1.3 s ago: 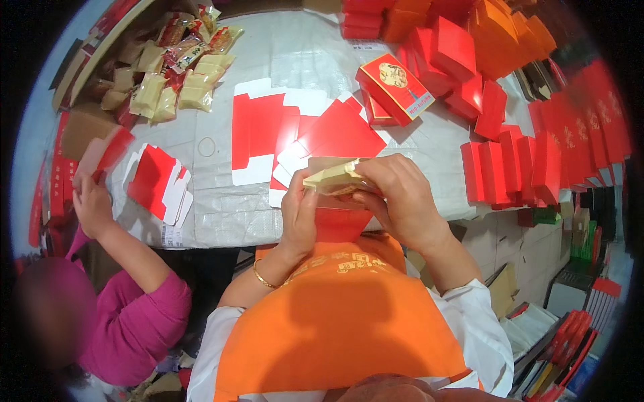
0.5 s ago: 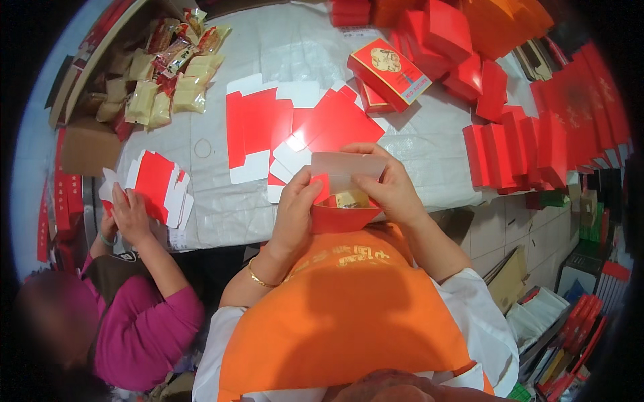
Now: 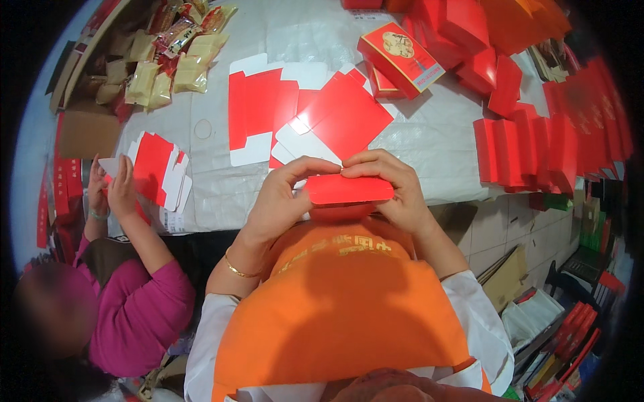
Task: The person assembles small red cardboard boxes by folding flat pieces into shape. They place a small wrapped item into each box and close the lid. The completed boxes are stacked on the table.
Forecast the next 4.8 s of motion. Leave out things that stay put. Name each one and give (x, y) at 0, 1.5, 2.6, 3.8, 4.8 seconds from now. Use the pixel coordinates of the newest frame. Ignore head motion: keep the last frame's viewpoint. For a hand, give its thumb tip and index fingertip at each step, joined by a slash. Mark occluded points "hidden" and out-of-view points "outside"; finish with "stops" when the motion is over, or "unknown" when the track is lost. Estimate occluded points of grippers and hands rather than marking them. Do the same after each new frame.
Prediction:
small red cardboard box: (347, 196) (370, 202) (349, 192) (350, 202) (325, 165)
left hand: (322, 191)/(336, 170) (384, 234)/(359, 162) (331, 206)/(329, 178) (344, 228)/(348, 194) (300, 142)/(293, 128)
right hand: (365, 187)/(349, 173) (366, 203)/(363, 207) (376, 198)/(360, 175) (377, 210)/(357, 191) (345, 182)/(356, 136)

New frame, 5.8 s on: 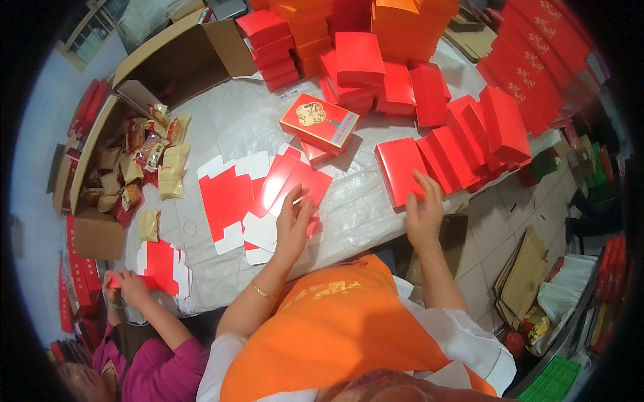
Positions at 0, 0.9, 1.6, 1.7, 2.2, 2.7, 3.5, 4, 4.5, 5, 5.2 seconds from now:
small red cardboard box: (294, 188) (306, 214) (290, 222) (289, 221) (306, 234) (285, 209) (291, 214) (300, 238) (309, 245) (314, 244) (314, 247)
left hand: (308, 204)/(301, 187) (296, 205)/(272, 184) (268, 221)/(260, 212) (264, 220)/(260, 207) (305, 241)/(286, 213) (275, 209)/(270, 202) (281, 216)/(260, 196) (268, 228)/(262, 208) (260, 219)/(268, 222) (276, 225)/(284, 221) (281, 219)/(283, 214)
right hand: (410, 196)/(418, 171) (323, 202)/(321, 183) (307, 210)/(302, 189) (300, 211)/(298, 189) (299, 218)/(299, 211) (293, 198)/(307, 162) (301, 188)/(302, 152) (312, 195)/(301, 191) (317, 192)/(315, 192) (323, 200)/(319, 185) (321, 210)/(315, 205)

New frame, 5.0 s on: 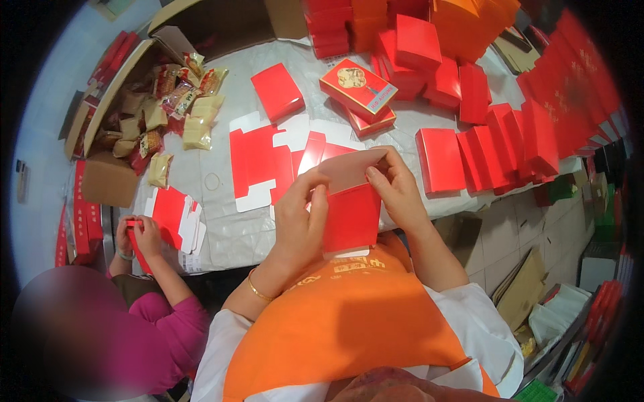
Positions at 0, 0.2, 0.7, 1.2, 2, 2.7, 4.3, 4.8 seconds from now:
small red cardboard box: (350, 214) (344, 218) (347, 224) (347, 231) (358, 230) (360, 227) (386, 152) (311, 210)
left hand: (317, 186)/(325, 185) (318, 184)/(320, 178) (329, 191)/(341, 182) (327, 198)/(340, 190) (340, 221)/(347, 196) (344, 223)/(340, 206) (323, 242)/(321, 218) (297, 206)/(282, 188)
right hand: (368, 170)/(365, 154) (358, 181)/(353, 176) (364, 187)/(355, 179) (370, 199)/(353, 190) (375, 214)/(359, 196) (381, 199)/(364, 188) (423, 144)/(439, 107) (327, 197)/(329, 174)

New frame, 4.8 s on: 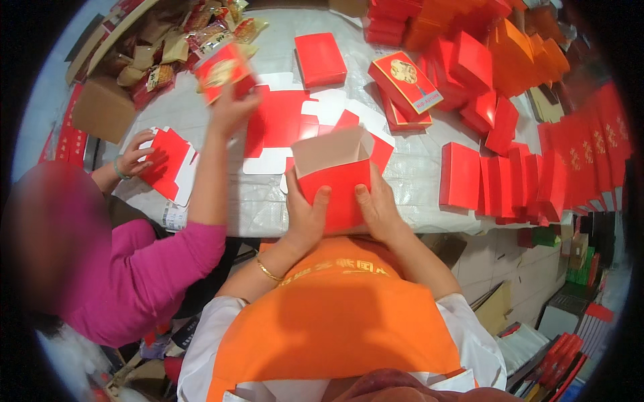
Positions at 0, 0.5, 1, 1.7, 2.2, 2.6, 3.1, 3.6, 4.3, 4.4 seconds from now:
small red cardboard box: (335, 191) (322, 190) (279, 212) (294, 188) (357, 211) (364, 214) (369, 213) (369, 209) (366, 212) (367, 215)
yellow wrapped snack packets: (221, 76) (221, 76) (218, 72) (315, 69) (386, 133) (374, 156) (370, 183) (366, 208) (364, 211) (365, 215)
left hand: (326, 183)/(307, 159) (319, 181)/(295, 166) (275, 213)/(254, 200) (288, 184)/(269, 173) (355, 203)/(342, 178) (361, 204)/(347, 182) (366, 211)/(349, 181) (347, 181)/(360, 180) (345, 184)/(361, 184) (351, 191)/(365, 188)
right hand: (357, 181)/(361, 158) (346, 179)/(341, 161) (222, 89)/(220, 63) (309, 60)/(299, 47) (400, 141)/(398, 113) (398, 147)/(408, 138) (406, 144)/(414, 125) (384, 164)/(382, 156) (397, 207)/(375, 187) (402, 216)/(379, 189)

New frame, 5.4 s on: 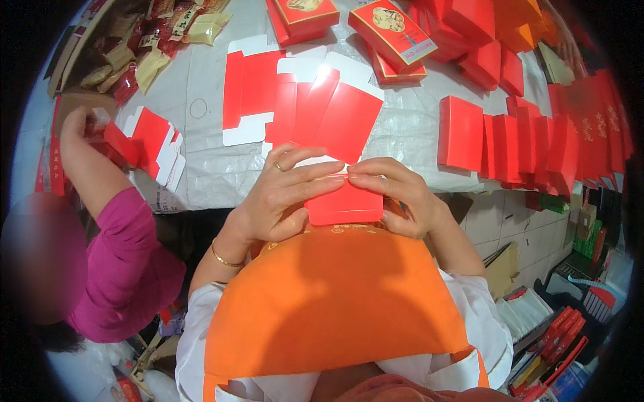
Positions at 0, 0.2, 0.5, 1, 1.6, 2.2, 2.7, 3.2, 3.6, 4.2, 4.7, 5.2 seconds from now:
small red cardboard box: (344, 201) (344, 198) (347, 196) (348, 188) (348, 178) (346, 154) (390, 31) (393, 18) outside stops
small red cardboard box: (343, 121) (343, 121) (343, 121) (343, 121) (343, 121) (343, 121) (343, 121) (343, 121) (343, 121) (343, 121) (330, 138) (342, 133)
red box with gold emblem: (392, 32) (392, 32) (392, 32) (392, 32) (392, 32) (392, 32) (387, 35) (381, 38) (386, 10) stops
red box with gold trim: (397, 69) (397, 69) (397, 69) (397, 69) (397, 69) (397, 69) (397, 69) (395, 59) (386, 27) stops
left hand: (299, 208)/(342, 180) (316, 216)/(343, 172) (332, 215)/(344, 169) (330, 195)/(344, 173) (340, 191)/(341, 162) (332, 140)/(317, 105) (383, 48)/(360, 28) (368, 38)/(372, 35) (385, 69)/(374, 49) (286, 125)/(259, 101) (298, 125)/(275, 104) (310, 131)/(300, 115)
right hand: (386, 204)/(354, 179) (364, 223)/(354, 171) (360, 207)/(356, 168) (364, 196)/(351, 177) (365, 191)/(355, 173) (358, 172)/(377, 134) (431, 38)/(430, 31) (407, 68)/(397, 61) (377, 47)/(376, 44) (314, 107)/(314, 87) (307, 100)/(317, 86) (329, 79)/(332, 80)

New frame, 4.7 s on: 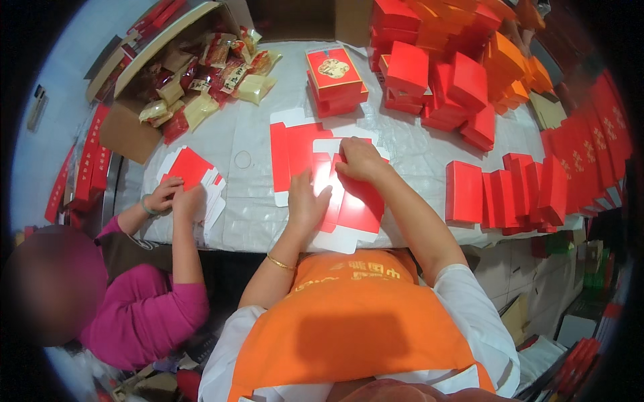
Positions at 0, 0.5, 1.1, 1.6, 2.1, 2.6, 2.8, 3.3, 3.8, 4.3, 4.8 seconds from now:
small red cardboard box: (357, 199) (371, 193) (409, 221) (439, 210) (412, 198) (401, 228) (385, 212) (361, 209) (374, 205) (369, 213) (373, 216)
left hand: (328, 188)/(310, 168) (340, 193)/(332, 179) (330, 189)/(333, 176) (356, 210)/(353, 190) (373, 205)/(364, 176) (336, 184)/(337, 182) (331, 159)/(329, 166) (331, 170)/(328, 173) (358, 171)/(366, 171) (354, 181)/(365, 179) (356, 189)/(367, 184)
right hand: (337, 167)/(345, 156) (357, 149)/(359, 151) (356, 215)/(356, 218) (407, 208)/(412, 189) (414, 183)/(418, 157) (380, 178)/(372, 181) (370, 152)/(369, 155) (354, 173)/(352, 171) (385, 174)/(380, 171) (385, 185)/(376, 177) (391, 196)/(377, 190)

